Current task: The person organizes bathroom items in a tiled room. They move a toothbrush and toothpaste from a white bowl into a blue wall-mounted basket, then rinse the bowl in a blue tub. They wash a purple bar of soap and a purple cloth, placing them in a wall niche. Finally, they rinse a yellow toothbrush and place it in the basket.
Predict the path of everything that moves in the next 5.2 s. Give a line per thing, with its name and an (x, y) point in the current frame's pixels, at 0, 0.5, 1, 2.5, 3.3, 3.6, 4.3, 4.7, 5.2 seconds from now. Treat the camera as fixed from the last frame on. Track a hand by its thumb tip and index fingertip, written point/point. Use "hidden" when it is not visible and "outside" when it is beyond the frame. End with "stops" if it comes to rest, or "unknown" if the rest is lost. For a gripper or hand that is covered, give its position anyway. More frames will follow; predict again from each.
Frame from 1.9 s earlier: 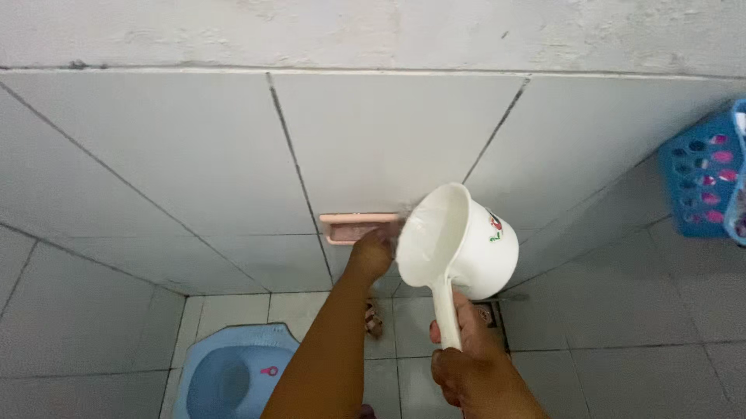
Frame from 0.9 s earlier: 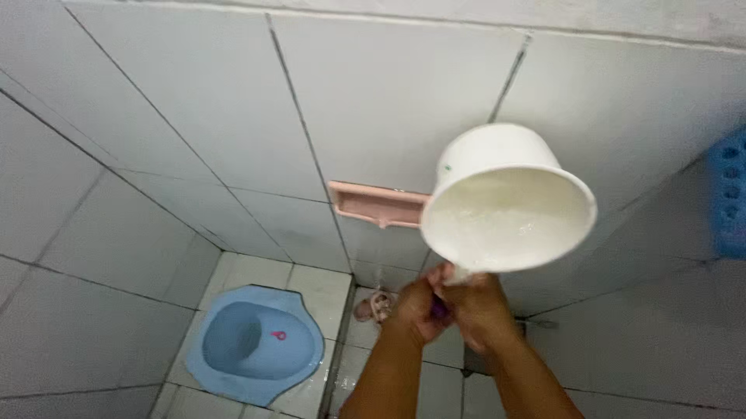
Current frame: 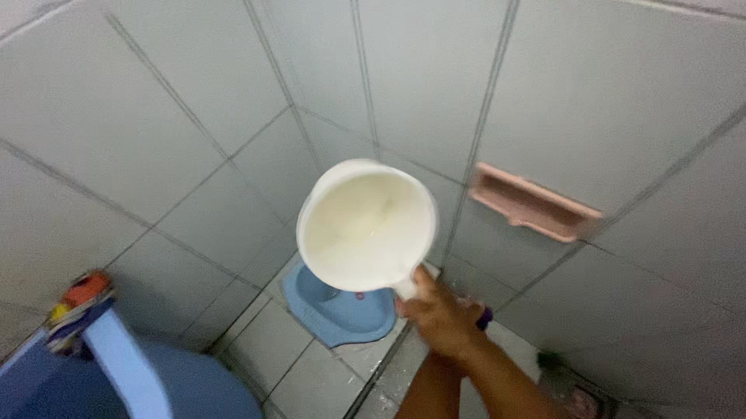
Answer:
white plastic water dipper: (367, 227) (86, 361) (51, 363) hidden hidden hidden hidden hidden hidden
purple bar of soap: hidden (362, 337) (321, 335) (477, 256) (445, 249) (447, 259) (461, 254) (444, 241) (449, 251)
small dark purple cloth: (483, 317) (382, 339) (340, 336) (543, 254) hidden hidden hidden hidden hidden
left hand: (473, 340)/(460, 321) (377, 325)/(381, 329) (332, 322)/(339, 324) (500, 249)/(504, 254) (453, 218)/(464, 217) (454, 224)/(463, 223) (466, 223)/(476, 223) (447, 213)/(458, 213) (455, 222)/(465, 221)
right hand: (403, 304)/(399, 270) (128, 406)/(136, 385) outside/(111, 384) (545, 261)/(547, 255) (501, 241)/(513, 219) (478, 231)/(490, 223) (504, 235)/(523, 225) (473, 238)/(488, 209) (493, 245)/(516, 222)

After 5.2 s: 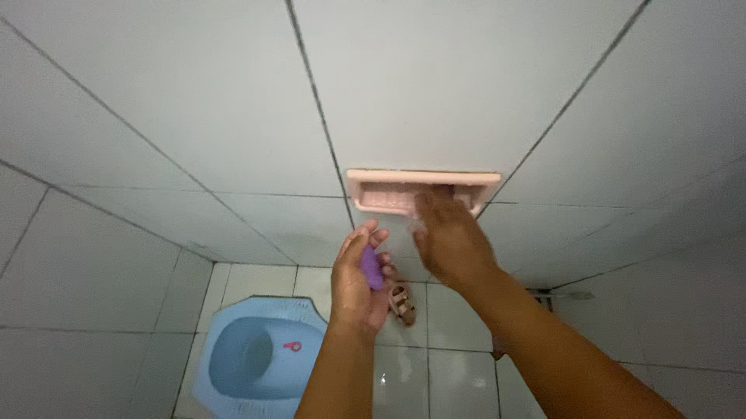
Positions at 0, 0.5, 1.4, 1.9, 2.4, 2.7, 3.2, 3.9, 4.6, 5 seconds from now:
purple bar of soap: (372, 268) (374, 265) (372, 259) (380, 263) (373, 263) (371, 262) (373, 258) (343, 261) (354, 261) (363, 263)
small dark purple cloth: hidden (459, 196) (433, 194) (419, 193) (418, 218) (439, 205) (498, 204) (355, 179) (425, 193) (489, 202)
left hand: (361, 233)/(372, 224) (365, 227)/(378, 218) (365, 223)/(375, 215) (370, 227)/(380, 218) (365, 224)/(374, 216) (362, 223)/(373, 214) (364, 219)/(375, 208) (331, 224)/(340, 214) (341, 227)/(351, 217) (349, 226)/(360, 216)
right hand: (412, 233)/(423, 198) (417, 235)/(446, 197) (428, 232)/(439, 202) (421, 217)/(408, 209) (421, 219)/(413, 213) (434, 223)/(424, 213) (503, 213)/(514, 208) (353, 199)/(354, 193) (431, 213)/(423, 207) (488, 206)/(493, 200)

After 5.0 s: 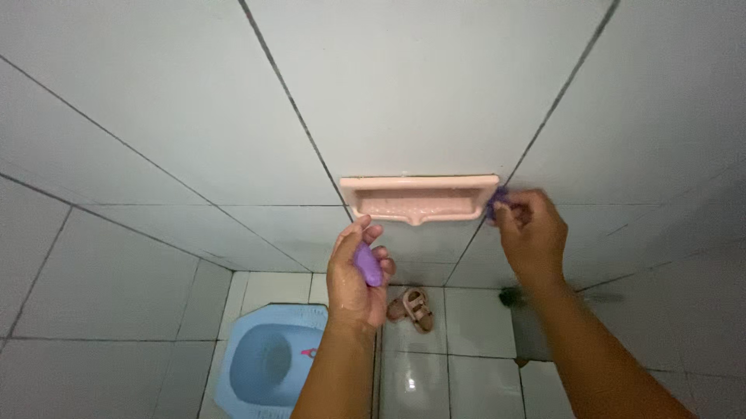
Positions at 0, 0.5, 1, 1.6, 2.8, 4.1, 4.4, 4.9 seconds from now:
purple bar of soap: (368, 265) (345, 264) (337, 269) (341, 274) (339, 285) outside outside outside
small dark purple cloth: (498, 203) (443, 216) (376, 214) (404, 214) (365, 215) outside outside outside
left hand: (354, 228)/(365, 218) (330, 231)/(344, 220) (321, 237)/(334, 225) (325, 240)/(337, 230) (325, 254)/(337, 242) outside outside outside
right hand: (496, 206)/(501, 200) (434, 215)/(440, 213) (371, 224)/(376, 221) (394, 222)/(399, 216) (373, 211)/(378, 218) outside outside outside

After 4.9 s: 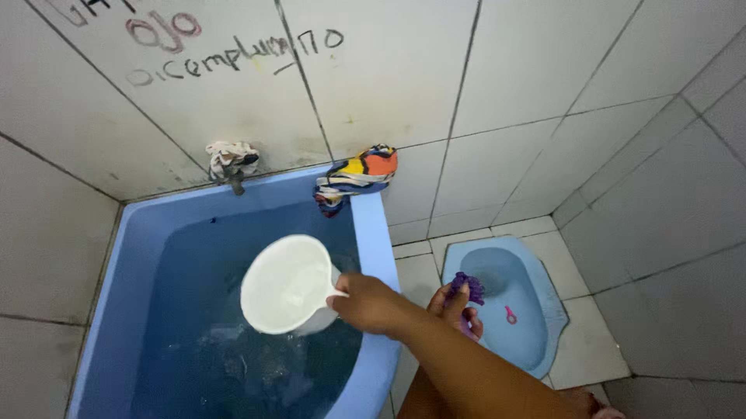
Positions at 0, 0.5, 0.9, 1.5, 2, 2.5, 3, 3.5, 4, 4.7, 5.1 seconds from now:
white plastic water dipper: (291, 285) (483, 229) (675, 285) outside outside outside outside (580, 236) (322, 261) (289, 290) (411, 233)
small dark purple cloth: (467, 287) (594, 341) (717, 394) outside outside outside outside (668, 399) (470, 301) (470, 304) (558, 349)
left hand: (462, 288)/(458, 285) (548, 302)/(570, 300) (649, 355)/(691, 370) outside outside outside outside (682, 399)/(668, 393) (473, 301)/(473, 300) (463, 301)/(465, 301) (514, 307)/(525, 311)
right hand: (329, 301)/(340, 298) (516, 311)/(533, 298) (725, 392)/(725, 377) outside outside outside outside (578, 381)/(567, 351) (359, 329)/(360, 306) (343, 320)/(356, 313) (467, 317)/(481, 306)

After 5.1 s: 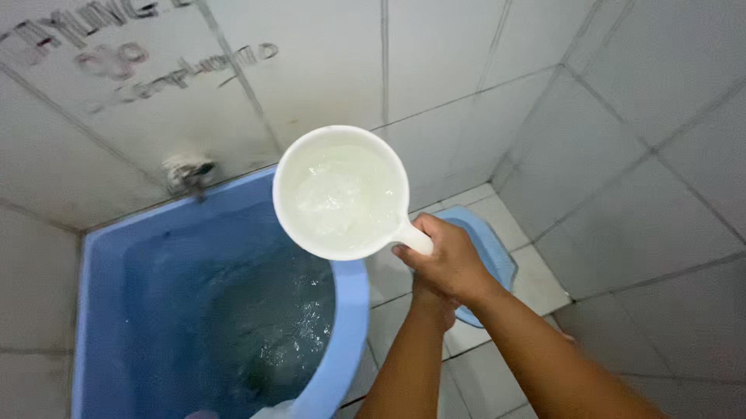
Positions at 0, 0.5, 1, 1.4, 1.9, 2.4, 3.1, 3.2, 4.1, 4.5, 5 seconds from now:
white plastic water dipper: (342, 193) (570, 212) outside outside outside outside (537, 203) (504, 189) (334, 189) (322, 204) (322, 204)
purple bar of soap: hidden hidden hidden hidden hidden hidden hidden hidden hidden (381, 339) (648, 392)
small dark purple cloth: (482, 275) (589, 307) (721, 346) outside outside outside (492, 272) (442, 263) (334, 271) (375, 280) (569, 275)
left hand: (442, 246)/(452, 249) (594, 289)/(605, 298) (738, 351)/(739, 360) outside outside outside (498, 270)/(497, 272) (448, 260)/(447, 263) (331, 268)/(333, 268) (372, 278)/(375, 278) (565, 271)/(568, 270)
right hand: (396, 253)/(408, 244) (603, 295)/(602, 295) outside outside outside outside (580, 303)/(577, 287) (534, 282)/(533, 267) (360, 238)/(371, 219) (405, 226)/(414, 210) (595, 334)/(594, 307)

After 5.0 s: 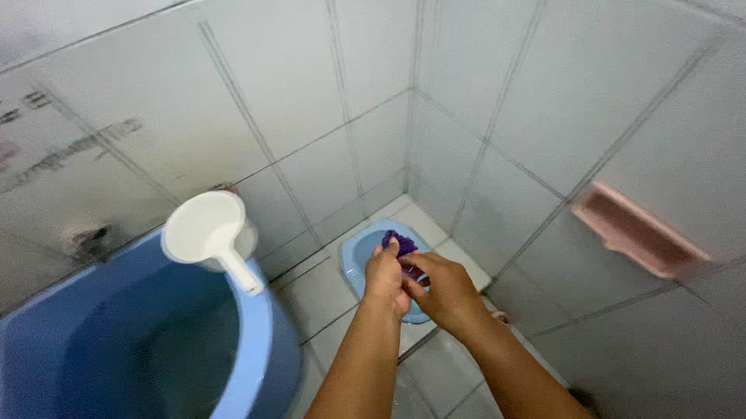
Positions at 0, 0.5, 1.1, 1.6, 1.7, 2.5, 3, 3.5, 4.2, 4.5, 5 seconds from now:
purple bar of soap: (400, 303) (627, 281) (629, 236) (590, 205) (598, 201) (598, 201) hidden hidden hidden hidden hidden
small dark purple cloth: (399, 243) (539, 246) (537, 236) (537, 226) (537, 229) (435, 276) (363, 309) outside outside hidden hidden
left hand: (393, 240)/(399, 240) (534, 240)/(538, 244) (535, 232)/(535, 234) (537, 222)/(538, 228) (537, 223)/(537, 229) (413, 262)/(438, 270) (292, 297)/(326, 286) outside outside outside outside
right hand: (402, 280)/(401, 260) (567, 289)/(564, 279) (603, 250)/(599, 249) (583, 235)/(582, 239) (584, 236)/(582, 240) (474, 274)/(471, 291) (362, 306)/(351, 298) outside outside outside outside/(73, 401)

